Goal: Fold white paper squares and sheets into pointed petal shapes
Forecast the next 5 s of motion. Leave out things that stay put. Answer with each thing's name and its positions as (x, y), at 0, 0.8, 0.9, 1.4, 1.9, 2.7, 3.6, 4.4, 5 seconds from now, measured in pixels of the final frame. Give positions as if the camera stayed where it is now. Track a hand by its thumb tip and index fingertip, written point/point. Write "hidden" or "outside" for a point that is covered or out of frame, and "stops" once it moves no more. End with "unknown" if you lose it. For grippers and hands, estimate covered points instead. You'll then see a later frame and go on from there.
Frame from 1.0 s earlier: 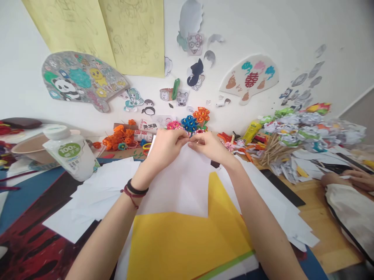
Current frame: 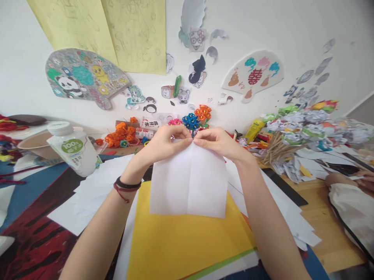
white paper sheet: (189, 180) (196, 186) (197, 186) (204, 182) (192, 205) (190, 205) (191, 201) (194, 191) (192, 190)
left hand: (191, 141)/(191, 144) (194, 136)/(194, 139) (195, 136)/(193, 139) (183, 139)/(178, 144) (172, 169)/(170, 168) (167, 171)/(167, 169) (169, 174)/(166, 170) (172, 175)/(170, 176) (170, 176)/(164, 185)
right hand: (196, 143)/(194, 146) (198, 137)/(196, 141) (199, 137)/(196, 141) (205, 136)/(203, 140) (190, 166)/(191, 170) (191, 165)/(191, 168) (191, 166)/(192, 169) (207, 156)/(207, 161) (197, 167)/(198, 166)

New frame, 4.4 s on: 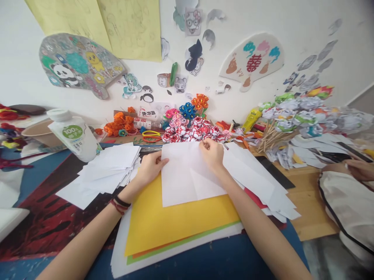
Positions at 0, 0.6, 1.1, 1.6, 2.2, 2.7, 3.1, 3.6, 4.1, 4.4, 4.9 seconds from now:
white paper sheet: (188, 174) (186, 174) (186, 173) (184, 172) (182, 172) (180, 173) (177, 175) (179, 171) (177, 173) stops
left hand: (168, 159)/(166, 162) (166, 161)/(160, 169) (166, 161)/(157, 172) (167, 167)/(160, 178) (168, 168)/(157, 184) (167, 179)/(156, 186) (168, 181)/(156, 190) (171, 187)/(160, 201) (170, 190)/(158, 202) (171, 191)/(159, 203) (170, 192)/(162, 205)
right hand: (201, 143)/(202, 148) (192, 153)/(193, 153) (193, 153)/(194, 154) (193, 158)/(194, 162) (194, 158)/(194, 162) (192, 163)/(193, 167) stops

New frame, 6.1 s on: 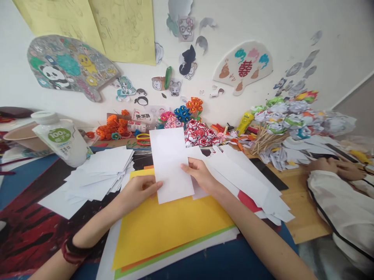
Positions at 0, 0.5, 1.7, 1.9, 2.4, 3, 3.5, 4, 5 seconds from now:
white paper sheet: (171, 165) (181, 162) (173, 169) (173, 170) (172, 170) (172, 170) (172, 171) (174, 172) (167, 179)
left hand: (163, 182)/(155, 191) (176, 163)/(177, 155) (169, 166)/(169, 165) (169, 166)/(170, 166) (169, 167)/(169, 166) (169, 167)/(169, 167) (169, 168)/(169, 167) (163, 184)/(163, 171) (168, 171)/(169, 171)
right hand: (183, 164)/(177, 164) (184, 168)/(180, 158) (184, 162)/(185, 169) (184, 162)/(186, 171) (184, 163)/(185, 172) (183, 163)/(185, 173) (183, 164)/(187, 173) (185, 165)/(190, 173) (180, 170)/(181, 178)

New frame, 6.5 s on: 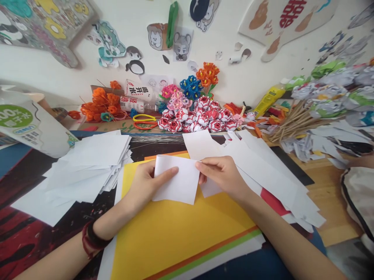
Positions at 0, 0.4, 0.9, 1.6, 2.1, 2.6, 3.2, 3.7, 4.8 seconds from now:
white paper sheet: (176, 179) (176, 179) (170, 159) (172, 160) (183, 156) (183, 153) (183, 152) (185, 148) (185, 146)
left hand: (178, 169)/(176, 171) (177, 169)/(176, 172) (171, 149)/(169, 146) (173, 151)/(171, 148) (170, 151)/(167, 154) (174, 155)/(173, 156) (172, 154)/(170, 160) (170, 151)/(169, 156) (169, 152)/(166, 156)
right hand: (196, 165)/(199, 180) (196, 164)/(198, 178) (188, 149)/(190, 158) (186, 155)/(191, 162) (196, 148)/(201, 155) (198, 147)/(202, 154) (198, 147)/(203, 155) (201, 145)/(205, 152) (201, 144)/(205, 152)

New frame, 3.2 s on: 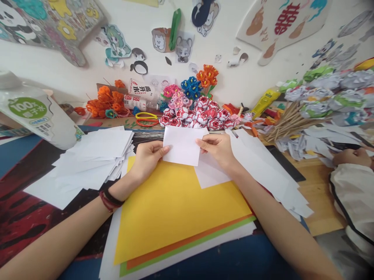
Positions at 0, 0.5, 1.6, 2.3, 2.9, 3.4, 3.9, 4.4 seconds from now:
white paper sheet: (183, 145) (185, 142) (185, 140) (181, 145) (182, 148) (180, 152) (180, 154) (181, 157)
left hand: (173, 146)/(170, 153) (171, 144)/(169, 149) (170, 145)/(167, 149) (164, 144)/(163, 149) (163, 143)/(158, 155) (163, 144)/(156, 156) (164, 144)/(157, 155) (162, 143)/(158, 153)
right hand: (196, 141)/(201, 149) (199, 138)/(203, 146) (199, 138)/(202, 146) (196, 140)/(199, 149) (195, 143)/(198, 150) (193, 148)/(198, 153) stops

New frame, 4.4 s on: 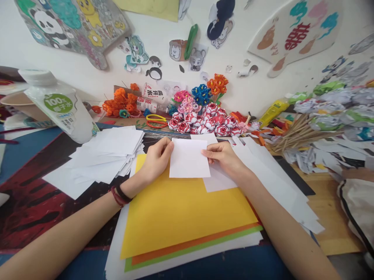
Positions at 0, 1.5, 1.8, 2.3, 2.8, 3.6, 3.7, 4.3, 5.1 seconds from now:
white paper sheet: (190, 159) (189, 163) (189, 163) (192, 154) (201, 179) (203, 191) (203, 193) (213, 161) (192, 185)
left hand: (173, 144)/(169, 153) (171, 143)/(166, 154) (171, 144)/(170, 150) (175, 144)/(173, 150) (193, 157)/(189, 163) (196, 163)/(193, 171) (195, 163)/(190, 171) (186, 149)/(181, 160) (193, 154)/(188, 163)
right hand: (202, 152)/(206, 159) (202, 156)/(206, 162) (202, 156)/(206, 161) (205, 149)/(205, 153) (203, 150)/(197, 151) (194, 158)/(199, 162) (195, 158)/(199, 162) (220, 136)/(224, 143) (194, 161)/(194, 163)

